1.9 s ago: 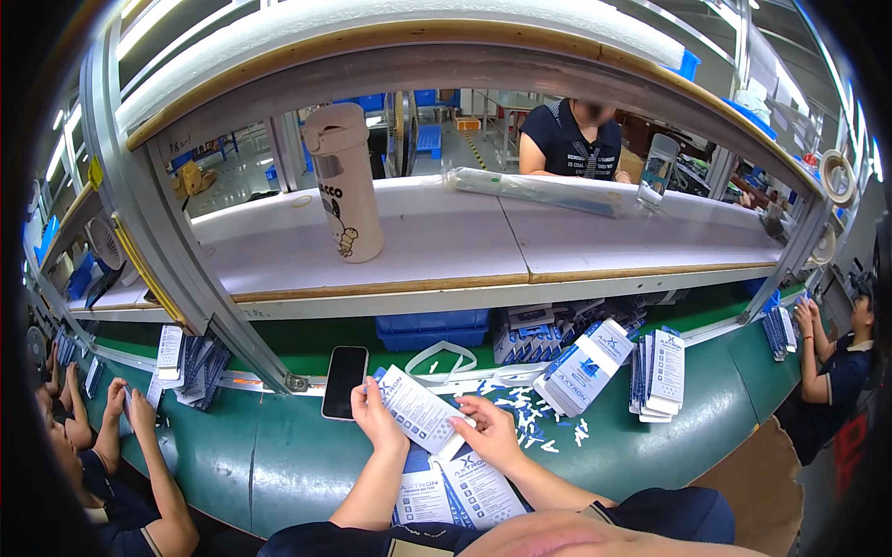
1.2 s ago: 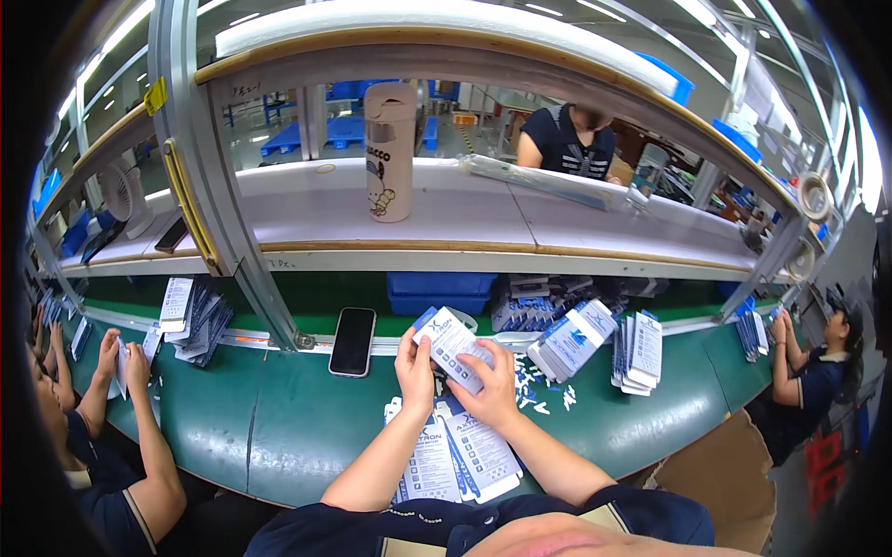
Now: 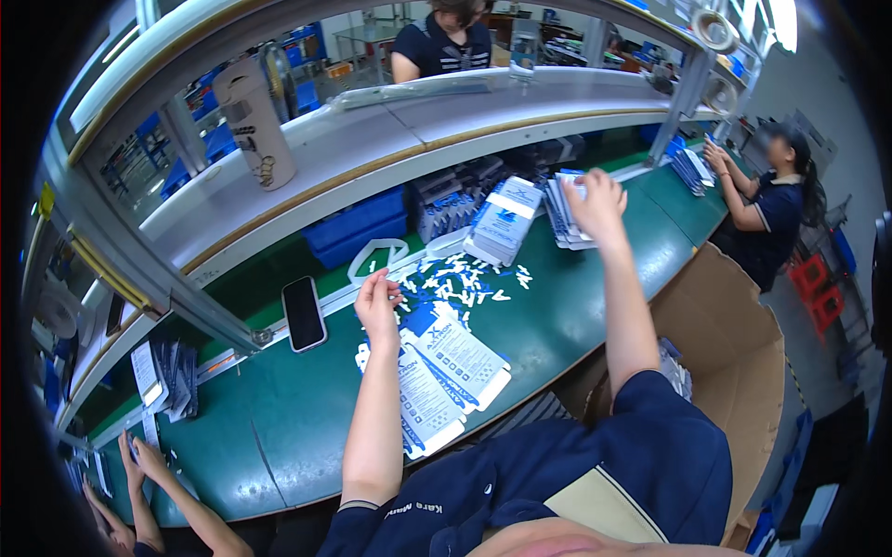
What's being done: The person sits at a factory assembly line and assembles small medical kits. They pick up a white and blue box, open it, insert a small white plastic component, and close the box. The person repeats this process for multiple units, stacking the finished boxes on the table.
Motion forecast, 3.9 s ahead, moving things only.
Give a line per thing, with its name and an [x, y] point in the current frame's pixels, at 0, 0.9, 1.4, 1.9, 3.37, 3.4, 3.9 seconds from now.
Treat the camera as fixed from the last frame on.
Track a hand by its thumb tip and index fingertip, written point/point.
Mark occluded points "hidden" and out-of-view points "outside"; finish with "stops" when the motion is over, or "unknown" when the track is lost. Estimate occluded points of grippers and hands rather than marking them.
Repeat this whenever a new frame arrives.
white and blue carton: [461, 361] [461, 361] [461, 361] [461, 361] [378, 297] [378, 297] [378, 307]
left hand: [381, 276]/[388, 270] [386, 282]/[393, 276] [390, 283]/[396, 276] [422, 290]/[399, 274] [333, 284]/[366, 255] [330, 287]/[365, 254] [323, 313]/[368, 250]
right hand: [564, 184]/[579, 177] [665, 74]/[623, 51] [723, 97]/[677, 48] [763, 356]/[790, 313] [409, 289]/[395, 288] [408, 289]/[394, 288] [407, 292]/[395, 302]

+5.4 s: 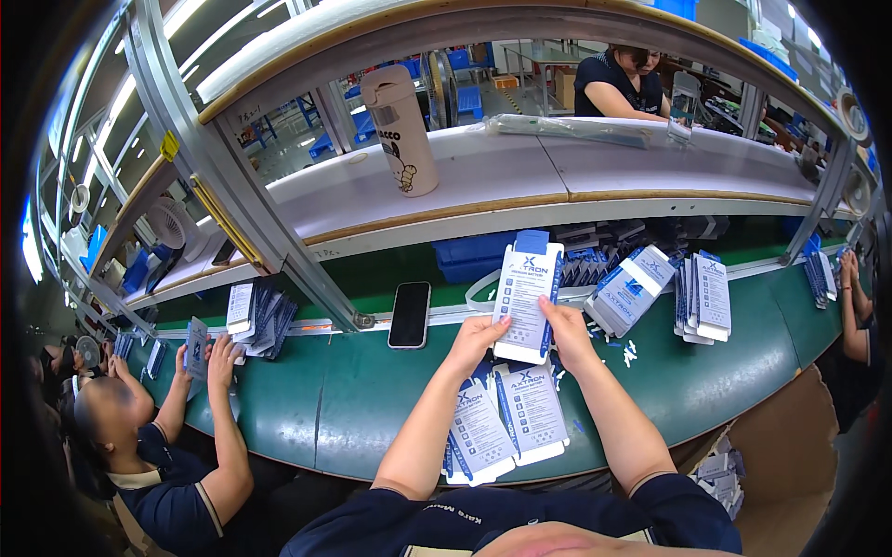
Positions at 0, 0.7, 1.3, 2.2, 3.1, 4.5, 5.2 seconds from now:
white and blue carton: [527, 299] [516, 327] [513, 342] [509, 348] [504, 314] [523, 322] [524, 332]
left hand: [505, 318]/[516, 328] [500, 311]/[513, 325] [494, 307]/[508, 322] [483, 302]/[497, 320] [474, 298]/[489, 309] [502, 299]/[518, 311] [506, 297]/[520, 311]
right hand: [541, 301]/[528, 317] [529, 312]/[524, 335] [523, 317]/[516, 339] [514, 324]/[508, 342] [517, 323]/[507, 336] [537, 305]/[524, 308] [542, 304]/[535, 312]

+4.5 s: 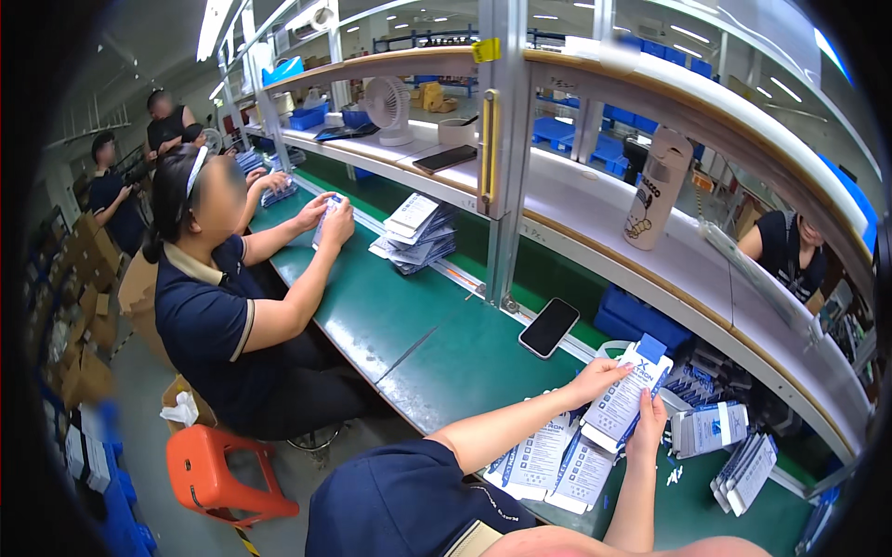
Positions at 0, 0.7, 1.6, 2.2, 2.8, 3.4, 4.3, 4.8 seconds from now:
white and blue carton: [626, 395] [619, 403] [600, 409] [581, 407] [582, 406] [584, 403] [593, 409] [591, 405]
left hand: [629, 367]/[632, 385] [632, 368]/[631, 385] [632, 370]/[643, 386] [633, 390]/[619, 410] [629, 388]/[623, 407] [628, 378]/[623, 399] [634, 379]/[634, 399] [631, 378]/[630, 401]
right hand: [648, 390]/[637, 385] [651, 392]/[642, 394] [633, 398]/[633, 394] [645, 393]/[640, 397] [630, 399]/[633, 395] [637, 400]/[644, 392] [639, 396]/[646, 390] [652, 393]/[651, 384]

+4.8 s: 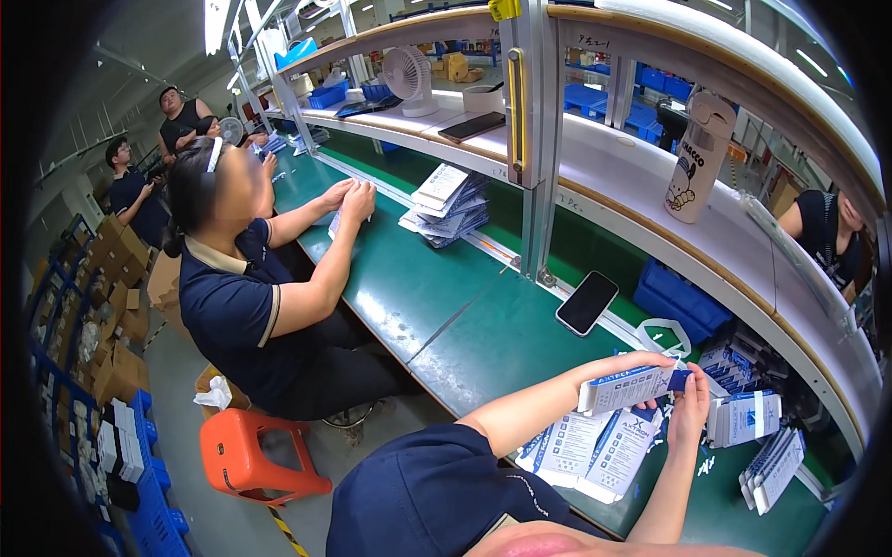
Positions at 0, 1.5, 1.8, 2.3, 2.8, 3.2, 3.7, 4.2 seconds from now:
right hand: [690, 377]/[689, 367] [673, 384]/[684, 368] [676, 381]/[680, 374] [676, 380]/[679, 369] [662, 389]/[678, 366] [667, 388]/[677, 368] [673, 377]/[682, 376] [681, 374]/[680, 377]

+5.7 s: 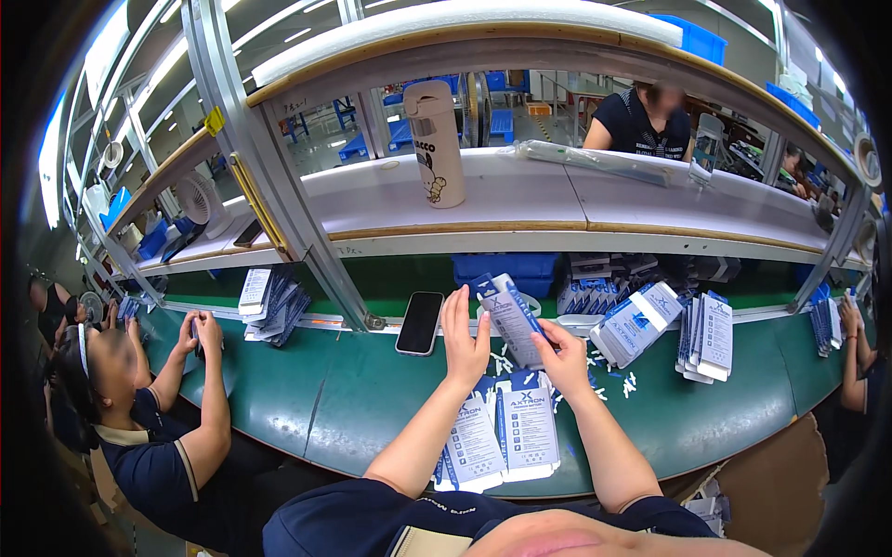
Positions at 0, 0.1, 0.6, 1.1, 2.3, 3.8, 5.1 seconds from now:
white and blue carton: [513, 322] [511, 321] [510, 333] [512, 330] [517, 370] [522, 388] [522, 379]
left hand: [486, 315]/[467, 289] [485, 316]/[470, 289] [483, 315]/[469, 291] [484, 315]/[466, 291] [517, 343]/[507, 322] [514, 336]/[515, 347] [522, 341]/[517, 310]

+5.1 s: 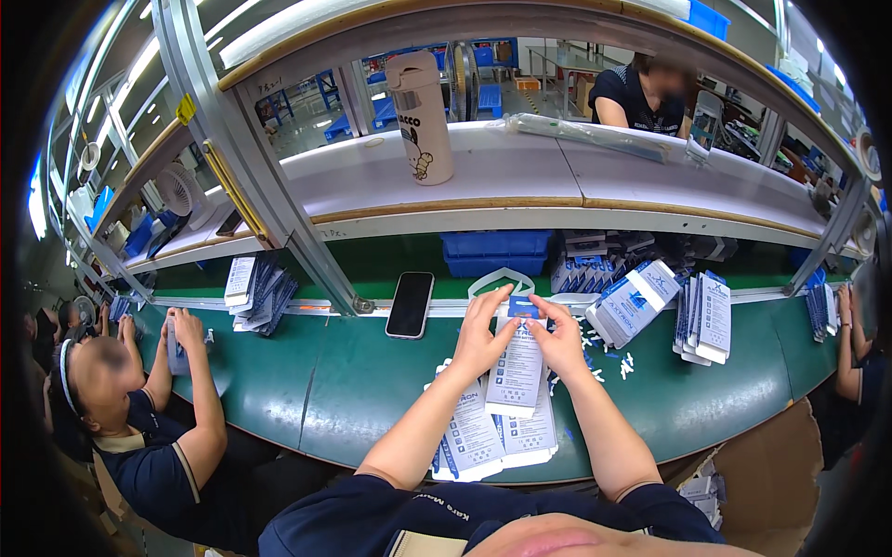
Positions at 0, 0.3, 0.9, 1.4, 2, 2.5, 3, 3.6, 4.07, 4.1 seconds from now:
white and blue carton: [517, 361] [519, 364] [511, 362] [511, 366] [513, 368] [517, 371] [517, 378] stops
left hand: [517, 322]/[510, 290] [517, 325]/[513, 297] [511, 323]/[509, 300] [509, 324]/[510, 301] [511, 323]/[512, 309] [513, 324]/[509, 315] [515, 332]/[511, 327] [513, 324]/[501, 336] stops
right hand: [528, 327]/[530, 299] [529, 324]/[530, 299] [525, 329]/[526, 302] [528, 325]/[526, 303] [527, 322]/[524, 312] [527, 323]/[522, 318] [526, 329]/[523, 318] [518, 327]/[519, 316] [518, 328]/[519, 330] [517, 329]/[518, 332]

